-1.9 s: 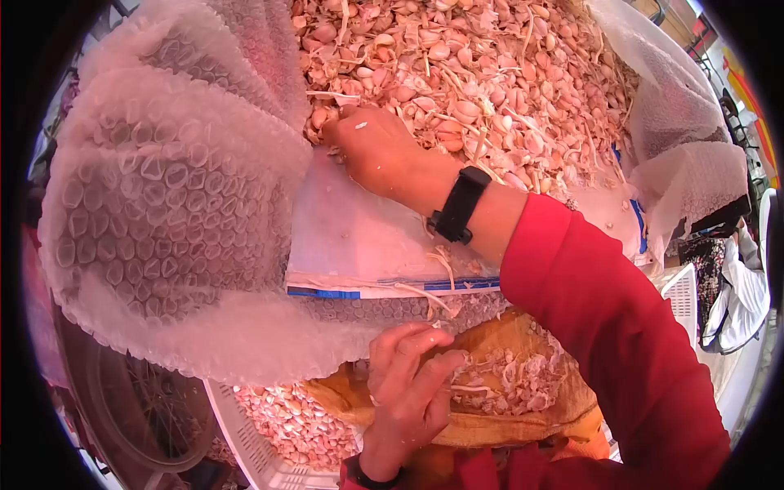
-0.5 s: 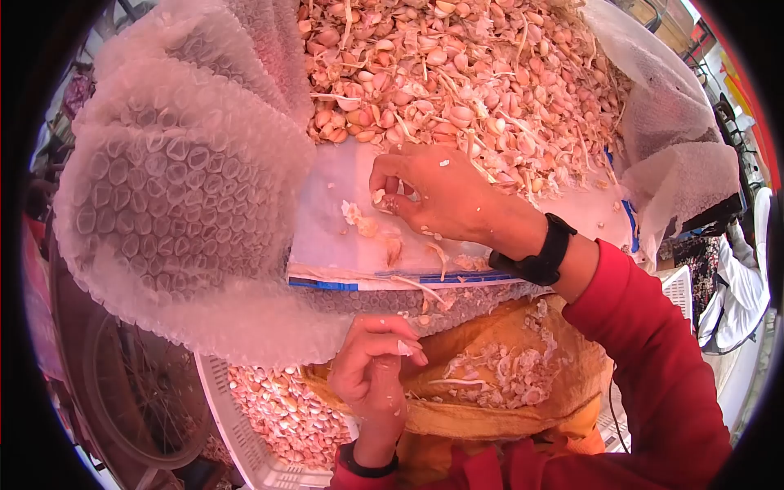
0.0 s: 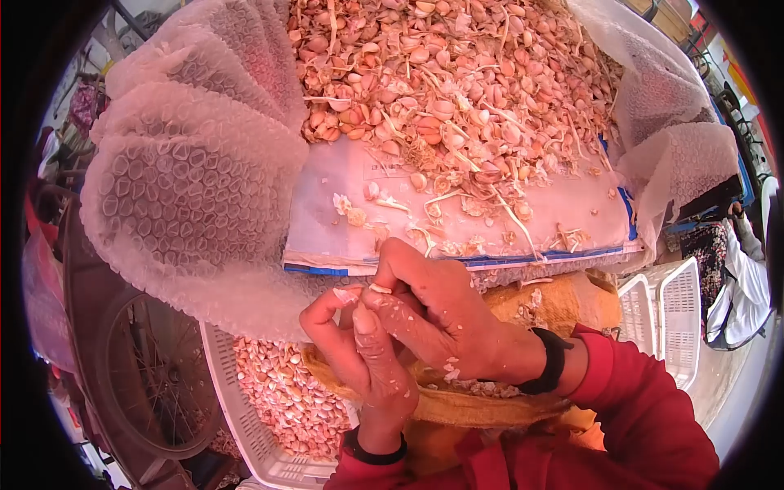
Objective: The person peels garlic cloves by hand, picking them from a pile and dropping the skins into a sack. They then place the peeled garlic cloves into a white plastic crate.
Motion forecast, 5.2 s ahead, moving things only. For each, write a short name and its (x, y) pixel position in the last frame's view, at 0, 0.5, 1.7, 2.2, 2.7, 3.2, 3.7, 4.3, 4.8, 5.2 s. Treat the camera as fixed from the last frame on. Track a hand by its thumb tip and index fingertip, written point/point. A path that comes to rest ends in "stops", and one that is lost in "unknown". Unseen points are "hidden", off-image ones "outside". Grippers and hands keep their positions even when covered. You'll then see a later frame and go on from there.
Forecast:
peeled pale garlic clove: (377, 292) (360, 297) hidden (375, 302) (373, 304) (380, 319) (394, 313) (387, 304) (378, 301) (378, 315)
slender garlic clove: hidden hidden (402, 200) (393, 198) (387, 197) (427, 275) hidden hidden hidden hidden
left hand: (357, 320)/(345, 291) (345, 293)/(362, 280) (347, 301)/(361, 289) (360, 295)/(374, 285) (358, 298)/(373, 288) (360, 314)/(379, 303) (375, 306)/(391, 297) (373, 297)/(386, 290) (362, 294)/(379, 287) (364, 308)/(379, 300)
right hand: (373, 301)/(394, 298) (389, 192)/(384, 176) (331, 322)/(291, 285) (402, 244)/(381, 230) (402, 195)/(387, 185) (444, 282)/(422, 264) outside (290, 392)/(274, 366) (395, 153)/(379, 141) (416, 174)/(401, 160)

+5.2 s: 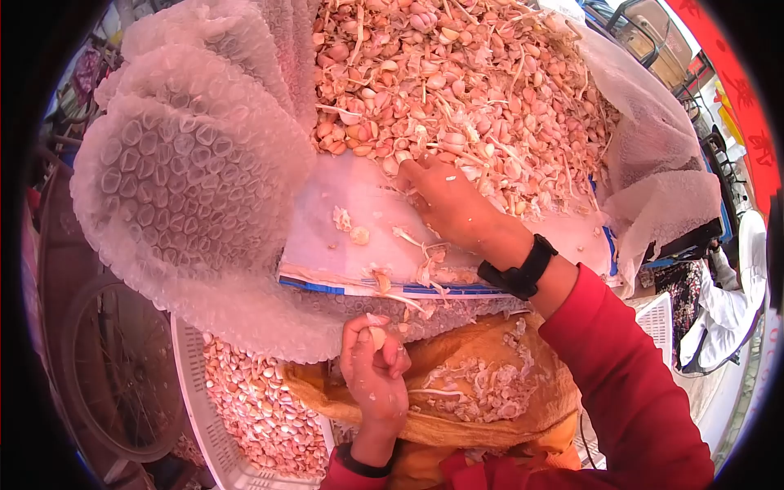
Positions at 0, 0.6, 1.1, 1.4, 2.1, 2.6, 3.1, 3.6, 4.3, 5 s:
peeled pale garlic clove: (376, 337) (388, 332) (408, 331) (399, 333) hidden hidden (444, 387) hidden hidden hidden
clump of dry garlic skins and roots: hidden (438, 218) (438, 218) (438, 218) (443, 255) (525, 255) (508, 360) hidden hidden hidden
left hand: (363, 329)/(377, 322) (375, 324)/(388, 316) (394, 323)/(406, 318) (385, 326)/(401, 332) (380, 298)/(395, 319) (412, 312)/(425, 306) (459, 390)/(401, 315) (353, 340)/(374, 344) (362, 313)/(381, 319) unknown
right hand: (420, 199)/(408, 183) (504, 319)/(492, 290) (616, 459)/(634, 449) (599, 405)/(596, 403) (458, 244)/(455, 233) (554, 241)/(533, 240) (546, 347)/(523, 331) (475, 269)/(477, 239) (462, 232)/(466, 213) (455, 242)/(460, 227)

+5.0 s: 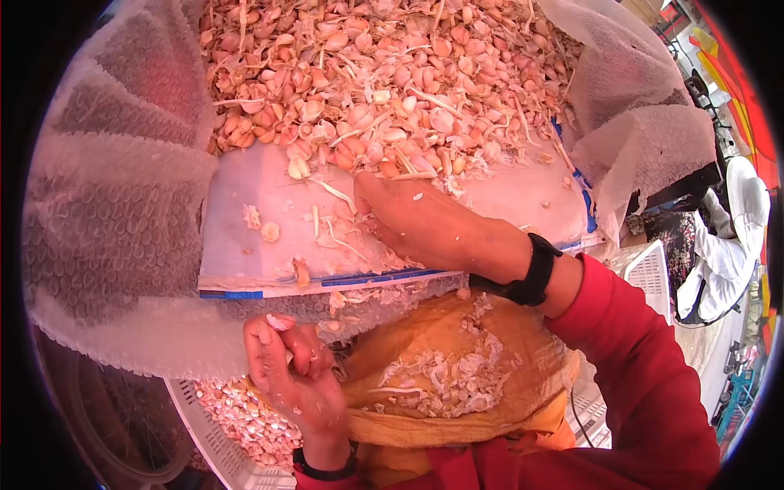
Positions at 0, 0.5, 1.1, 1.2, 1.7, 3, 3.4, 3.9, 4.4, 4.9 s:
cream garlic clove: (298, 168) (298, 168) (298, 168) (298, 168) (298, 168) (298, 168) (298, 168) (283, 186) hidden hidden
right hand: (372, 221)/(375, 202) (392, 331)/(385, 307) (272, 471)/(264, 463) (200, 487)/(187, 468) (358, 207)/(346, 192) (201, 435)/(196, 431) (245, 297)/(256, 290) (289, 194)/(285, 177) unknown

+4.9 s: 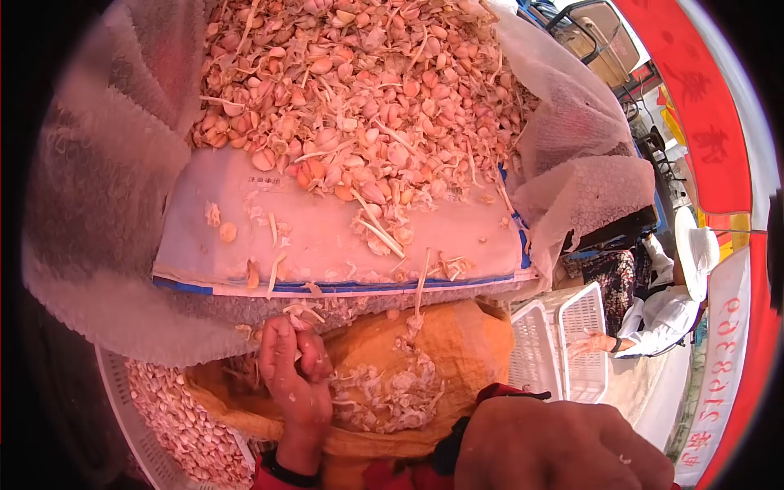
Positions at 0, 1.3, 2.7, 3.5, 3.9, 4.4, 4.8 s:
peeled pale garlic clove: hidden hidden hidden hidden hidden (244, 432) (245, 399)
plump white garlic clove: hidden hidden (250, 159) (280, 252) (322, 342) (248, 393) hidden
left hand: (281, 322)/(298, 334) (247, 326)/(265, 331) (248, 314)/(269, 323) (304, 344)/(319, 355) (253, 378)/(265, 349) (272, 416)/(217, 380) (195, 395)/(213, 371)

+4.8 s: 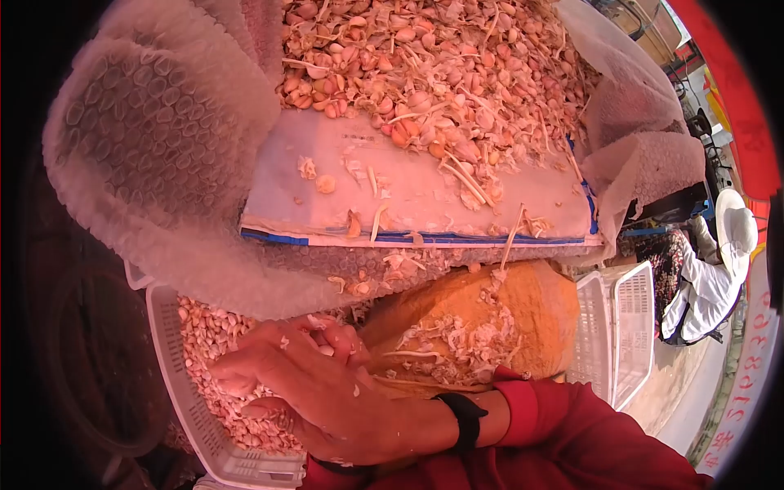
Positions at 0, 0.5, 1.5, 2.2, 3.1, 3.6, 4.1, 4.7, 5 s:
peeled pale garlic clove: (357, 343) (349, 316) hidden (407, 338) (343, 438) hidden hidden (398, 358) (392, 338)
orange garlic clove: hidden hidden hidden (510, 284) (293, 407) (230, 430) hidden hidden hidden
left hand: (289, 347)/(308, 321) (326, 287)/(348, 297) (414, 307)/(425, 315) (385, 316)/(403, 302) (382, 428)/(342, 379) (223, 446)/(208, 420) (161, 424)/(172, 394) (389, 386)/(390, 339) (347, 345)/(365, 286)
right hand: (261, 410)/(235, 362) (412, 137)/(404, 122) outside (528, 251)/(488, 278) (392, 419)/(374, 391) (228, 412)/(228, 420) (258, 344)/(233, 327) (455, 236)/(361, 243) (499, 206)/(416, 203)

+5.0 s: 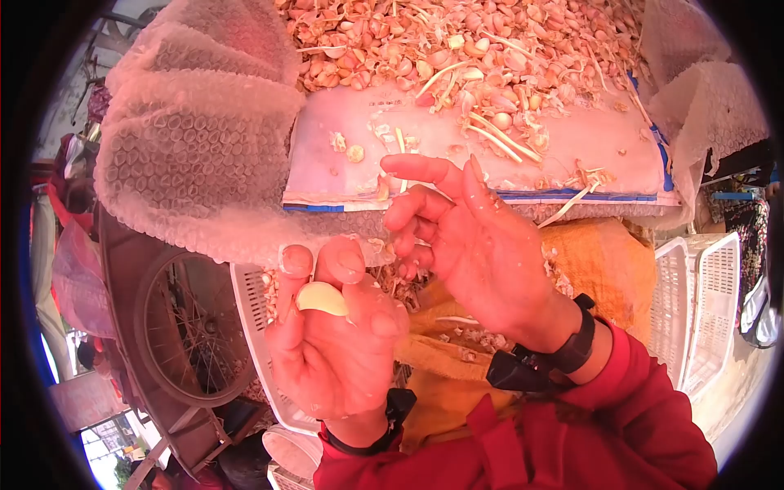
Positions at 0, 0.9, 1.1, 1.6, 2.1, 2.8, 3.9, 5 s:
garlic clove with loose skin: hidden hidden hidden (473, 121) hidden hidden (419, 207) (518, 198)
left hand: (278, 301)/(291, 254) (535, 113)/(531, 113) (495, 94)/(487, 84) (474, 96)/(461, 90) (746, 340)/(716, 341) (691, 392)/(669, 404) (406, 170)/(423, 189) (487, 175)/(503, 189)
right hand: (481, 156)/(390, 165) (629, 137)/(593, 122) (634, 119)/(608, 107) (607, 116)/(581, 109) (567, 114)/(535, 116) (563, 99)/(529, 106) (528, 108)/(506, 95) (514, 218)/(527, 166)

